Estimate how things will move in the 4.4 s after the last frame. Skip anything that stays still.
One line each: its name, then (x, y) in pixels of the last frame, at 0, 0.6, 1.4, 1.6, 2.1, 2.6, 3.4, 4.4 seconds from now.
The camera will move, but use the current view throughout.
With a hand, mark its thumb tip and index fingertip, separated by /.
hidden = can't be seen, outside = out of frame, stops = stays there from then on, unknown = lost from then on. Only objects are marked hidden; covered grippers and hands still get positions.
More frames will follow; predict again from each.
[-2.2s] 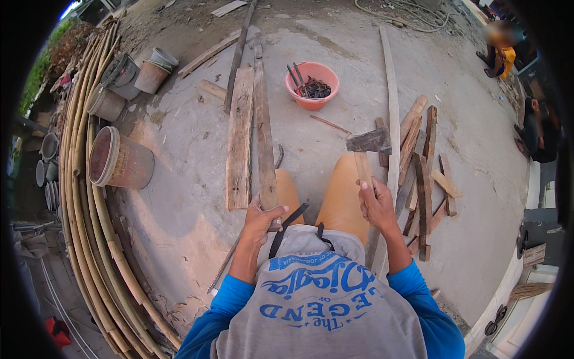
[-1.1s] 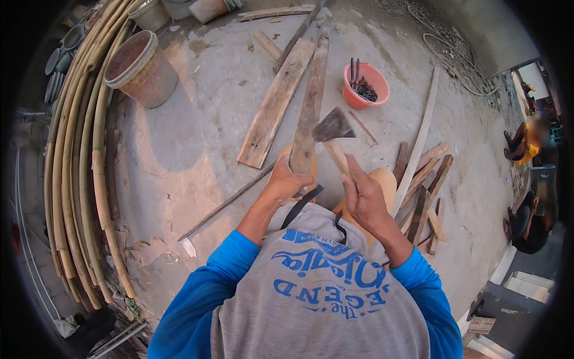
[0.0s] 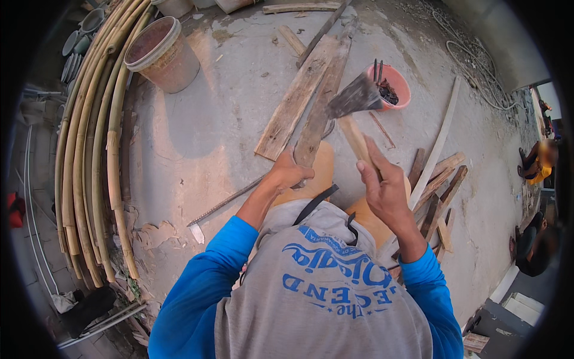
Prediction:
hatchet with wooden handle: (353, 132) (343, 124) (332, 88) (313, 144) (317, 112) (333, 84) (306, 162) (296, 143)
long narrow weathered plank with jagged end: (325, 97) (322, 94) (309, 96) (305, 96) (303, 111) (302, 104) (303, 107) (301, 101)
left hand: (313, 174)/(305, 152) (307, 174)/(299, 156) (288, 176)/(283, 153) (286, 179)/(278, 153) (285, 184)/(279, 162) (283, 185)/(278, 161) (281, 184)/(275, 159) (283, 183)/(278, 165)
right hand: (367, 166)/(370, 138) (356, 138)/(349, 127) (336, 112)/(329, 103) (330, 141)/(320, 134) (329, 134)/(320, 119) (340, 115)/(341, 88) (330, 170)/(319, 149) (330, 165)/(308, 139)

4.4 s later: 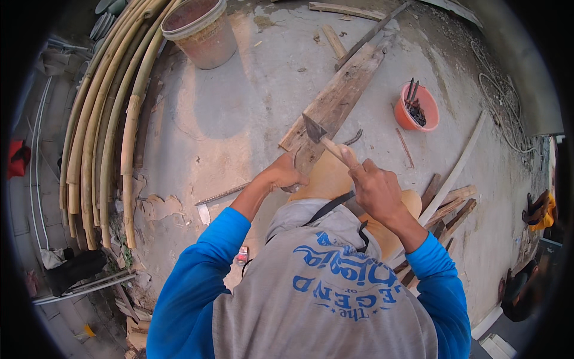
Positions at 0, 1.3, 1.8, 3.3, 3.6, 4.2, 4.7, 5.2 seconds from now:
hatchet with wooden handle: (332, 147) (409, 120) (384, 117) (359, 182) stops
long narrow weathered plank with jagged end: (341, 106) (342, 95) (348, 100) (345, 104) (334, 114) (340, 107) (338, 107) (332, 115)
left hand: (306, 182)/(304, 163) (296, 166)/(295, 149) (305, 183)/(297, 150) (282, 203)/(279, 178) (269, 207)/(272, 183) (259, 197)/(272, 181) (260, 200)/(271, 183) (269, 209)/(261, 180)
right hand: (358, 175)/(345, 146) (399, 148)/(410, 130) (381, 131)/(382, 120) (353, 184)/(353, 184) (352, 181)/(353, 184) (349, 184)/(351, 187) stops

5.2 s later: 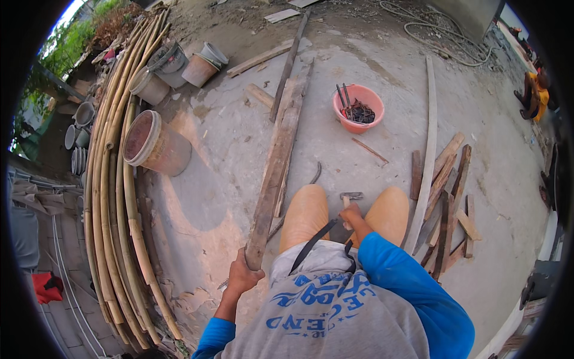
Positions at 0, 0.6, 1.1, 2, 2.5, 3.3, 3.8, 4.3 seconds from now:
hatchet with wooden handle: (347, 203) (298, 156) (302, 168) (292, 205) (319, 192) (354, 186) (346, 196) (357, 195)
long narrow weathered plank with jagged end: (276, 171) (266, 181) (281, 184) (271, 212) (269, 210) (269, 255) (276, 256) (297, 249)
left hand: (262, 272)/(248, 251) (252, 298)/(246, 275) (259, 304)/(242, 281) (286, 184)/(268, 191) (281, 201)/(265, 200) (272, 281)/(251, 277) (267, 295)/(246, 288) (287, 275)/(270, 262)
right hand: (340, 213)/(344, 214) (287, 158)/(286, 161) (282, 172)/(280, 172) (268, 221)/(265, 213) (314, 220)/(317, 209) (357, 189)/(356, 192) (346, 195)/(351, 206) (355, 194)/(364, 208)

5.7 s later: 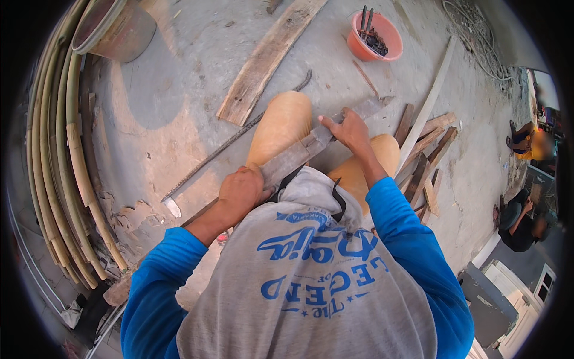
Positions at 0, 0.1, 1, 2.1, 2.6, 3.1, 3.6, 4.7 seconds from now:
hatchet with wooden handle: (337, 124) (337, 122) (336, 127) (332, 125) (334, 130) (333, 134) (379, 131) (335, 132)
long narrow weathered plank with jagged end: (269, 174) (270, 173) (274, 172) (266, 176) (264, 181) (263, 181) (254, 173) (246, 149)
left hand: (271, 191)/(249, 178) (272, 191)/(252, 178) (270, 193)/(256, 178) (262, 194)/(242, 184) (255, 196)/(236, 195) (254, 196)/(235, 194) (241, 178)/(235, 192) (218, 178)/(214, 163)
right hand: (322, 119)/(342, 118) (323, 118)/(345, 118) (320, 124)/(342, 121) (317, 123)/(331, 121) (320, 127)/(342, 118) (321, 129)/(343, 124) (377, 123)/(381, 106) (342, 146)/(336, 128)

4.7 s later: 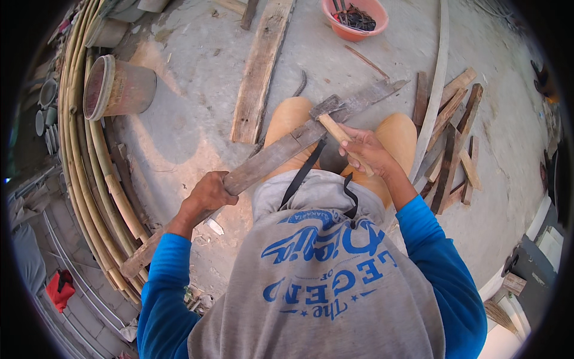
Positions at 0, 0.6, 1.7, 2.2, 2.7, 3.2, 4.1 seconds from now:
hatchet with wooden handle: (335, 129) (356, 110) (371, 85) (358, 59) (324, 110) (349, 110) (340, 132)
long narrow weathered plank with jagged end: (256, 167) (255, 168) (255, 174) (254, 175) (269, 161) (289, 145) (291, 133)
left hand: (234, 199)/(231, 186) (235, 199)/(233, 187) (240, 206)/(236, 193) (241, 206)/(236, 192) (238, 207)/(226, 183) (243, 203)/(231, 188) (240, 189)/(233, 181)
right hand: (343, 143)/(338, 124) (349, 134)/(348, 116) (365, 108)/(369, 87) (361, 85)/(360, 58) (335, 134)/(333, 120) (354, 134)/(357, 125) (339, 153)/(342, 155)

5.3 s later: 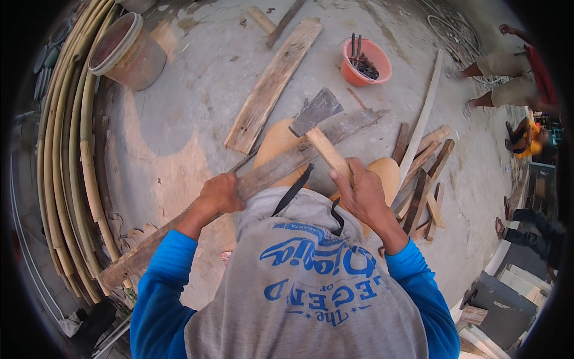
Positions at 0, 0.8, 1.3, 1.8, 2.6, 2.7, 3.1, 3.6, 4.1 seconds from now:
hatchet with wooden handle: (324, 146) (326, 142) (317, 155) (334, 139) (387, 125) (389, 138) (375, 147) (349, 148) (329, 144)
long narrow weathered plank with jagged end: (256, 180) (253, 185) (253, 184) (254, 184) (254, 165) (259, 159) (252, 162) (255, 179) (257, 173)
left hand: (238, 205)/(230, 187) (240, 207)/(234, 191) (240, 205)/(233, 189) (246, 207)/(236, 192) (231, 186)/(236, 192) (230, 181)/(237, 189) (233, 198)/(229, 186) (244, 206)/(229, 188) (244, 203)/(228, 185)
right hand: (332, 173)/(345, 168) (328, 165)/(339, 166) (326, 174)/(341, 170) (332, 165)/(341, 162) (382, 141)/(379, 161) (384, 153)/(378, 170) (371, 167)/(368, 177) (350, 165)/(346, 165) (337, 160)/(342, 147)

